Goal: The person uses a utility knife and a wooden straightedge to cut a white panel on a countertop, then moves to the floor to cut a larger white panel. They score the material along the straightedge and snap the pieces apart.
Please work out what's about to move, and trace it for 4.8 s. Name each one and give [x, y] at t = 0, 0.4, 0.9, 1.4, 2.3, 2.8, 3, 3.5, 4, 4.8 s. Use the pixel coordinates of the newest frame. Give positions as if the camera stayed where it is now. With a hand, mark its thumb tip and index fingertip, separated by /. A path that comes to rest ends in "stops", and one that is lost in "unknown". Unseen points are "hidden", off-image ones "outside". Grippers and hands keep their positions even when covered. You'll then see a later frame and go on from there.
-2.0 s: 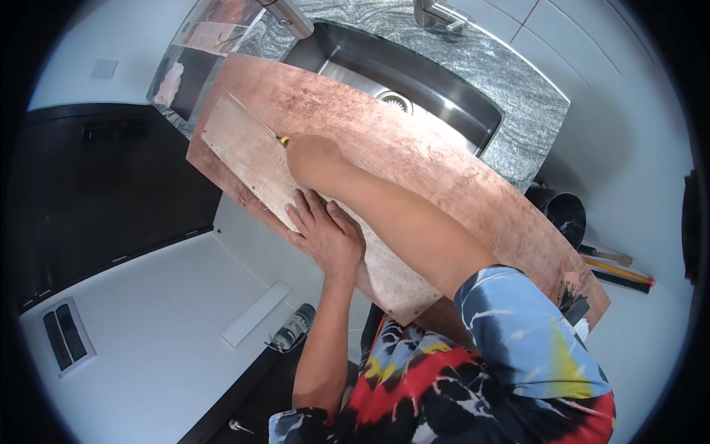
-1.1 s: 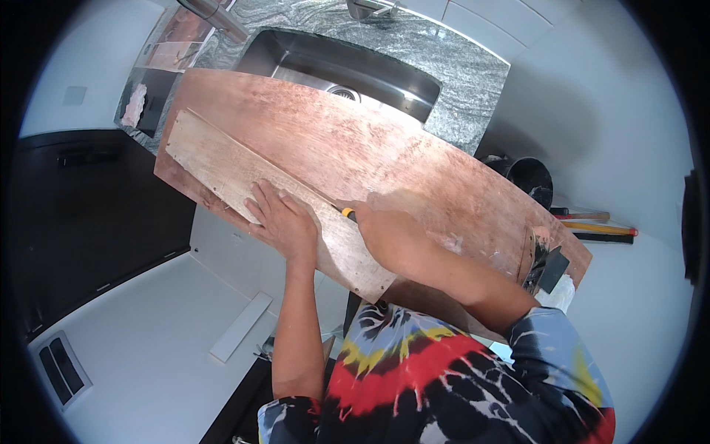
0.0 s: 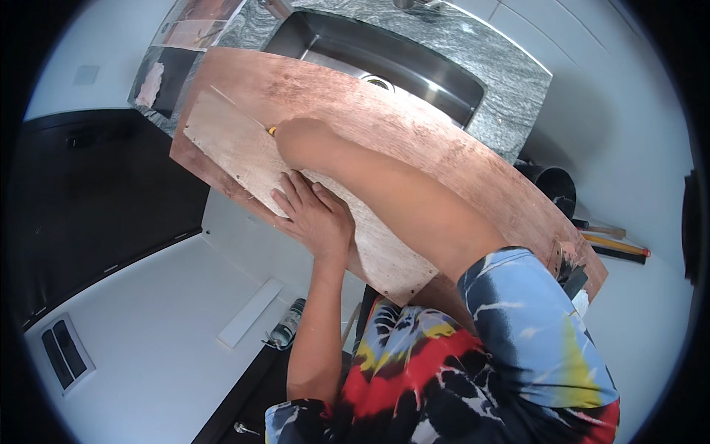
yellow and black utility knife: [273, 131] [339, 177] [304, 128] [271, 127] [279, 134] [347, 184] [367, 197] [361, 198] [426, 242] [373, 199]
white laminated plywood panel: [288, 183] [299, 186] [297, 181] [291, 179] [295, 184] [299, 187] [303, 188] [306, 193] [316, 197] [305, 196]
left hand: [319, 189]/[294, 174] [315, 186]/[291, 172] [316, 188]/[292, 174] [319, 190]/[293, 176] [317, 187]/[292, 172] [312, 187]/[289, 173] [313, 185]/[289, 171] [376, 230]/[346, 212] stops
right hand: [293, 153]/[290, 146] [357, 192]/[350, 180] [315, 143]/[326, 141] [290, 144]/[286, 139] [303, 163]/[292, 149] [366, 200]/[365, 193] [389, 210]/[387, 206] [376, 224]/[377, 204] [444, 254]/[442, 248] [386, 218]/[378, 190]

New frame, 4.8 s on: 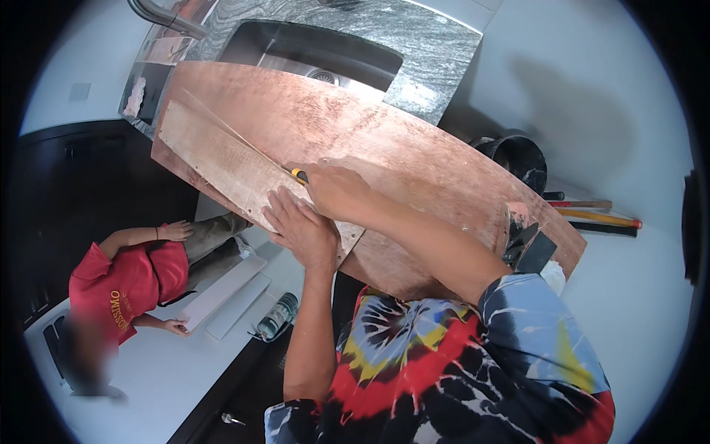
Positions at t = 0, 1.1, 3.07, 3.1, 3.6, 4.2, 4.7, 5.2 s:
yellow and black utility knife: [300, 175] [392, 239] [391, 244] [396, 248] [314, 181] [322, 190] [397, 247] [325, 188]
white laminated plywood panel: [244, 178] [256, 181] [256, 185] [256, 186] [252, 175] [252, 178] [259, 180] [250, 181]
right hand: [311, 191]/[306, 167] [407, 247]/[405, 239] [402, 249]/[402, 242] [407, 254]/[406, 246] [328, 196]/[330, 182] [339, 205]/[341, 202] [415, 262]/[415, 256] [343, 204]/[343, 195]

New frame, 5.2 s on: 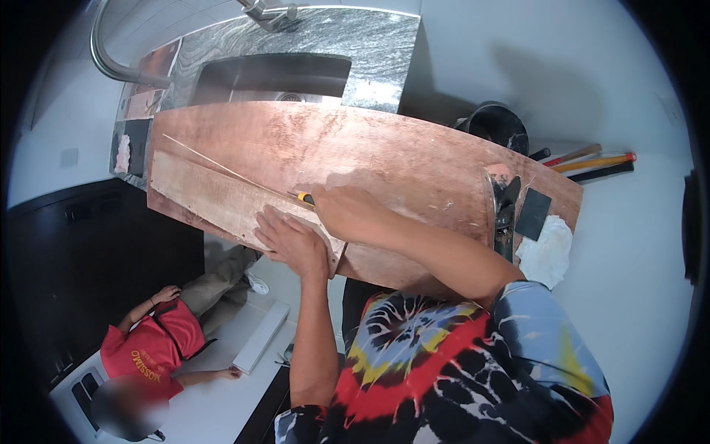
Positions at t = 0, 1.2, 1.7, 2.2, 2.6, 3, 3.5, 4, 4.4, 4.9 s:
yellow and black utility knife: [306, 199] [377, 232] [354, 215] [355, 221] [356, 221] [362, 226] [388, 234] [382, 237] [467, 192] [454, 208]
white laminated plywood panel: [238, 208] [244, 207] [247, 206] [246, 207] [244, 207] [246, 207] [241, 204] [252, 217] [256, 216] [266, 225]
left hand: [288, 218]/[268, 210] [287, 218]/[267, 209] [287, 218]/[267, 209] [288, 217]/[268, 209] [287, 217]/[267, 209] [287, 217]/[268, 209] [287, 213]/[266, 203] [300, 241]/[276, 220] [251, 251]/[264, 207] [252, 236]/[263, 203]
right hand: [326, 209]/[326, 202] [397, 242]/[396, 236] [375, 221]/[374, 215] [378, 228]/[376, 222] [378, 226]/[375, 223] [386, 234]/[385, 230] [405, 244]/[401, 232] [401, 250]/[401, 242] [450, 222]/[458, 195] [320, 278]/[346, 259]

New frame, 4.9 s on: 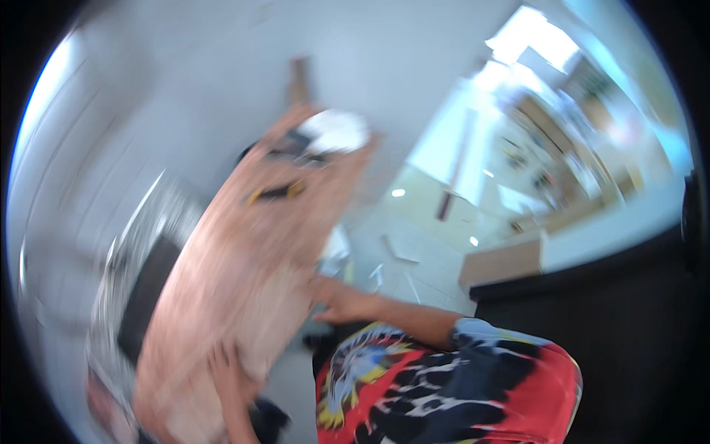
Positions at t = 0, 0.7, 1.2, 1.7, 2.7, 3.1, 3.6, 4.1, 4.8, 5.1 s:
white laminated plywood panel: [250, 350] [310, 339] [262, 338] [263, 345] [259, 331] [257, 322] [256, 317] [273, 307] [279, 295] [278, 292]
metal hand plane: [295, 157] [295, 157] [295, 157] [295, 157] [295, 157] [295, 157] [295, 157] [279, 153] [381, 329] [374, 291]
left hand: [261, 373]/[230, 344] [256, 363]/[251, 367] [240, 313]/[238, 326] [241, 324]/[239, 337] [238, 304]/[234, 317] [251, 300]/[237, 288] [260, 379]/[238, 342] [277, 369]/[253, 332] [293, 326]/[278, 293] [270, 326]/[258, 299]
right hand: [314, 321]/[296, 288] [330, 287]/[334, 251] [333, 266]/[326, 271] [331, 270]/[326, 272] [329, 316]/[347, 300] [298, 290]/[305, 292] [340, 229]/[351, 209] [283, 167]/[294, 149] [387, 320]/[377, 321] [374, 284]/[367, 286]

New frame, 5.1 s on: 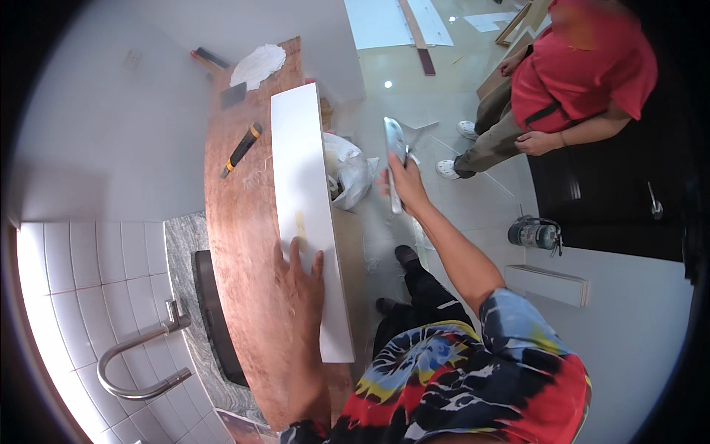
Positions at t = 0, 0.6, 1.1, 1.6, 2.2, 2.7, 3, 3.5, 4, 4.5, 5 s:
white laminated plywood panel: [307, 222] [306, 213] [304, 220] [307, 215] [308, 232] [307, 229] [309, 236] [316, 241] [312, 246] [319, 254] [310, 241]
metal hand plane: [396, 161] [327, 76] [342, 215] [329, 78] [353, 289] [331, 105] [347, 233] [338, 175] [359, 342] [339, 213] [357, 292]
left hand: [321, 258]/[295, 242] [318, 263]/[301, 248] [315, 255]/[298, 243] [318, 263]/[302, 250] [313, 248]/[296, 236] [317, 256]/[301, 244] [313, 245]/[296, 235] stops
right hand: [390, 153]/[389, 161] [313, 70]/[333, 75] [329, 218]/[346, 210] [312, 70]/[332, 78] [343, 299]/[357, 282] [316, 98]/[336, 102] [335, 244]/[350, 234] [321, 181]/[339, 178] [348, 346]/[363, 323] [327, 231]/[344, 222] [347, 301]/[360, 290]

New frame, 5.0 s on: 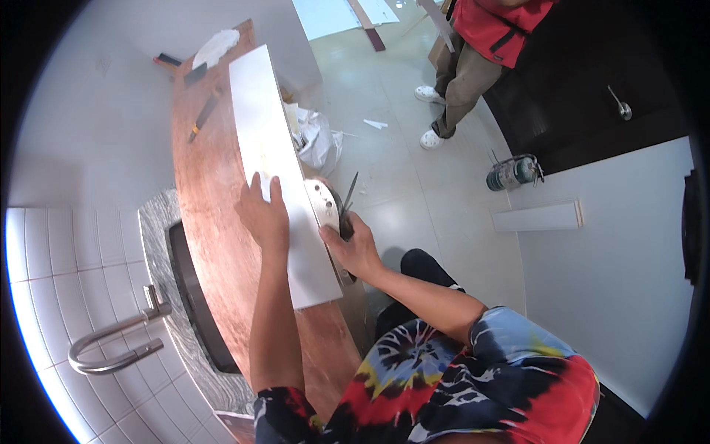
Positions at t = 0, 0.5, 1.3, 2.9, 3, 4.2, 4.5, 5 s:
white laminated plywood panel: [275, 175] [268, 152] [272, 165] [274, 208] [274, 208] [277, 211] [283, 201] [284, 202]
metal hand plane: [331, 219] [276, 53] [290, 125] [485, 112] [460, 84] [142, 231] [140, 230] [132, 200]
left hand: [275, 181]/[257, 176] [286, 197]/[265, 190] [282, 188]/[264, 183] [408, 179]/[391, 177] [373, 171]/[358, 172] [276, 221]/[260, 228] [279, 226]/[267, 230] [269, 234]/[259, 238]
right hand: [322, 231]/[335, 223] [273, 56]/[282, 67] [290, 139]/[303, 141] [480, 156]/[482, 135] [452, 140]/[448, 116] [171, 250]/[159, 249] [167, 250]/[149, 248] [208, 135]/[200, 134]

